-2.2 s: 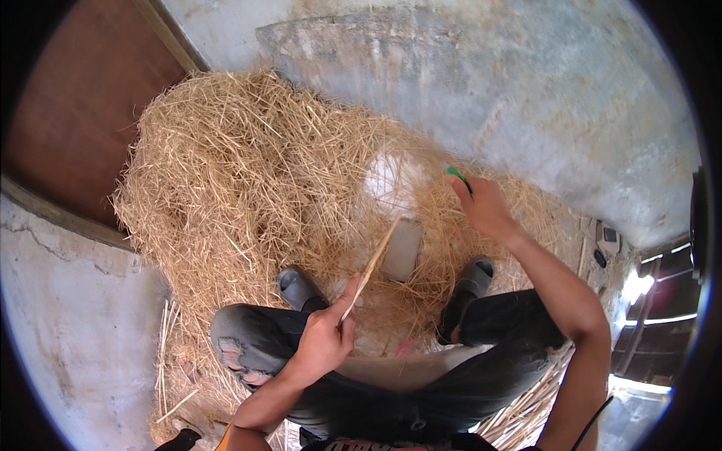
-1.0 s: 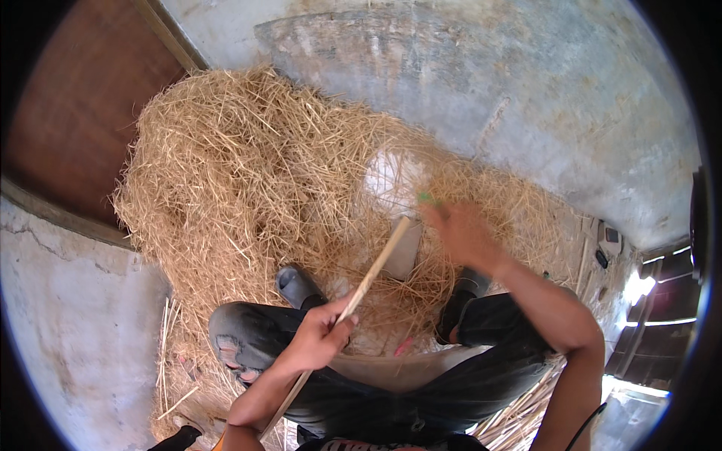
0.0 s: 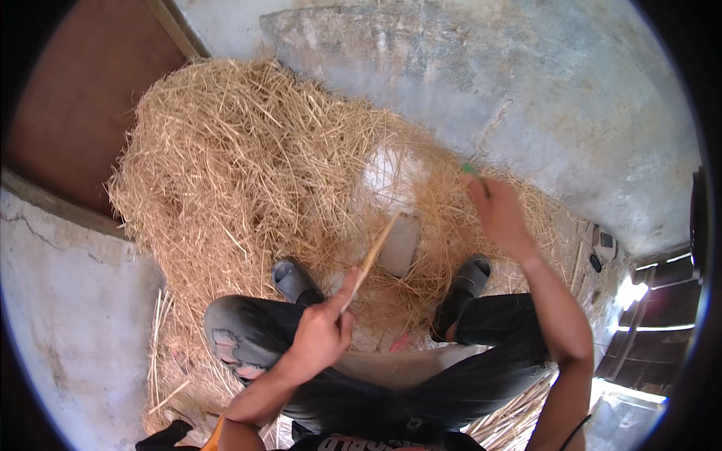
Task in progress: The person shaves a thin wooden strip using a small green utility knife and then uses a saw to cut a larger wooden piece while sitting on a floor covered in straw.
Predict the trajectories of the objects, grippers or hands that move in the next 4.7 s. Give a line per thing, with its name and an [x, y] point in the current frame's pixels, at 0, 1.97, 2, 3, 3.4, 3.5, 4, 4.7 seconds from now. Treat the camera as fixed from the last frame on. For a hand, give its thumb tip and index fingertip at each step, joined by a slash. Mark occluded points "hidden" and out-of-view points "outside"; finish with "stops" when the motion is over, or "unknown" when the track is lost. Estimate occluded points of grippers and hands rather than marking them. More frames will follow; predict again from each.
green utility knife: [473, 174] [416, 229] [414, 229] [394, 259] [397, 255] [410, 230] [390, 260] [503, 159]
left hand: [345, 315]/[353, 274] [349, 309]/[356, 268] [349, 309]/[356, 268] [356, 304]/[360, 270] [355, 300]/[361, 265] [354, 303]/[360, 268] [355, 302]/[359, 269] [347, 311]/[356, 276]
right hand: [463, 182]/[470, 204] [421, 239]/[422, 245] [420, 240]/[421, 245] [396, 259]/[419, 258] [396, 257]/[418, 253] [404, 239]/[424, 242] [385, 271]/[404, 269] [492, 162]/[496, 185]

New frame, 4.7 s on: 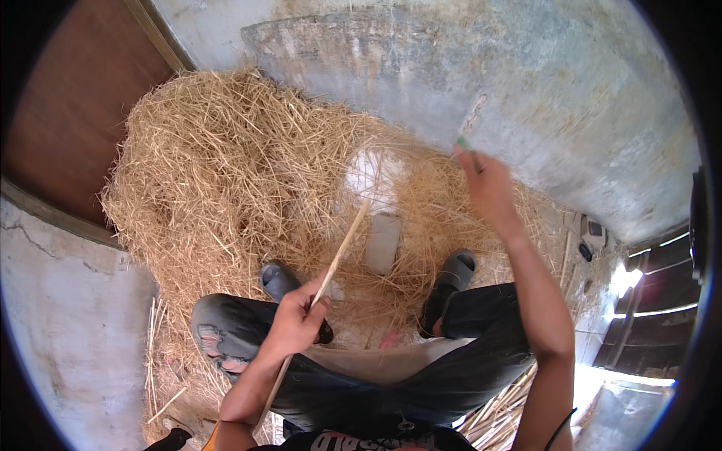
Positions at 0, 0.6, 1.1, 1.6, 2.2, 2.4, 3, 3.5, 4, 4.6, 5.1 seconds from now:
thin wooden strip: [317, 298] [322, 292] [332, 308] [325, 294] [314, 292] [313, 292] [321, 292] [312, 297] [324, 288] [325, 301] [324, 298]
green utility knife: [467, 149] [367, 246] [470, 130] [365, 255] [459, 148] [402, 194] [363, 249] [504, 108] [374, 239] [469, 126] [383, 190]
left hand: [324, 303]/[331, 270] [333, 300]/[340, 265] [335, 313]/[343, 279] [335, 306]/[347, 268] [322, 310]/[332, 273] [321, 306]/[332, 269] [329, 306]/[339, 269] [320, 314]/[330, 279] [331, 304]/[342, 267] [331, 321]/[343, 285] [324, 286]/[345, 269]
right hand: [455, 152]/[464, 175] [359, 259]/[383, 254] [442, 140]/[457, 165] [359, 262]/[372, 255] [446, 152]/[459, 176] [396, 199]/[415, 215] [354, 262]/[373, 256] [487, 116]/[491, 139] [368, 251]/[380, 248] [451, 133]/[461, 157] [361, 203]/[370, 216]

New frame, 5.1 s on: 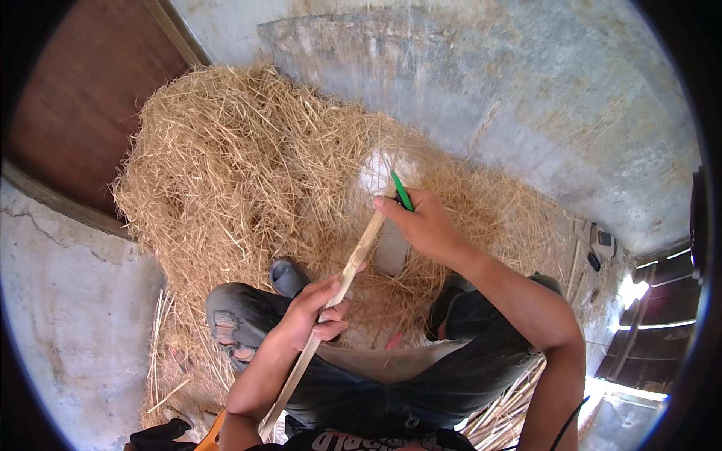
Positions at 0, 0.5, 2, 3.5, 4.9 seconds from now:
thin wooden strip: [337, 295] [334, 258] [319, 254] [329, 266] [326, 261]
green utility knife: [400, 191] [398, 156] [363, 206] [448, 137] [439, 129]
left hand: [338, 284]/[359, 268] [352, 229]/[365, 217] [330, 250]/[326, 232] [336, 271]/[332, 253] [326, 264]/[342, 250]
right hand: [379, 203]/[387, 216] [376, 173]/[389, 191] [357, 216]/[382, 217] [437, 139]/[452, 169] [417, 141]/[432, 165]

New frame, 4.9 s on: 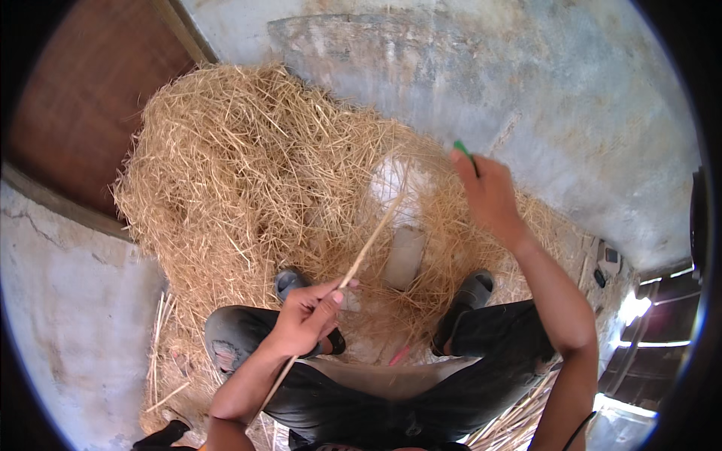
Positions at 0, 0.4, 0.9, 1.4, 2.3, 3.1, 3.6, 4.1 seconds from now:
green utility knife: [465, 152] [395, 228] [383, 263] [435, 163] [394, 250] [389, 257] [503, 146] [397, 258]
left hand: [340, 294]/[356, 277] [337, 291]/[355, 278] [333, 285]/[359, 283] [348, 291]/[369, 284] [344, 284]/[363, 274] [339, 286]/[364, 279] [342, 298]/[369, 293] [342, 290]/[369, 285]
right hand: [442, 165]/[454, 189] [392, 230]/[413, 243] [378, 273]/[407, 272] [452, 165]/[455, 174] [388, 262]/[402, 259] [384, 272]/[404, 272] [485, 157]/[490, 186] [391, 273]/[414, 274]

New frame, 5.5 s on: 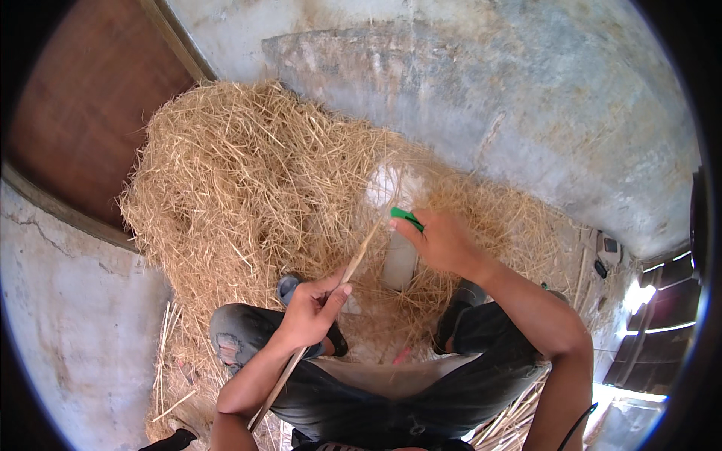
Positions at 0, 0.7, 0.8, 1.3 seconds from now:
green utility knife: [405, 216] [414, 204] [414, 203] [404, 224]
right hand: [396, 224]/[421, 234] [394, 213]/[403, 228] [392, 217]/[402, 230] [391, 240]/[396, 240]

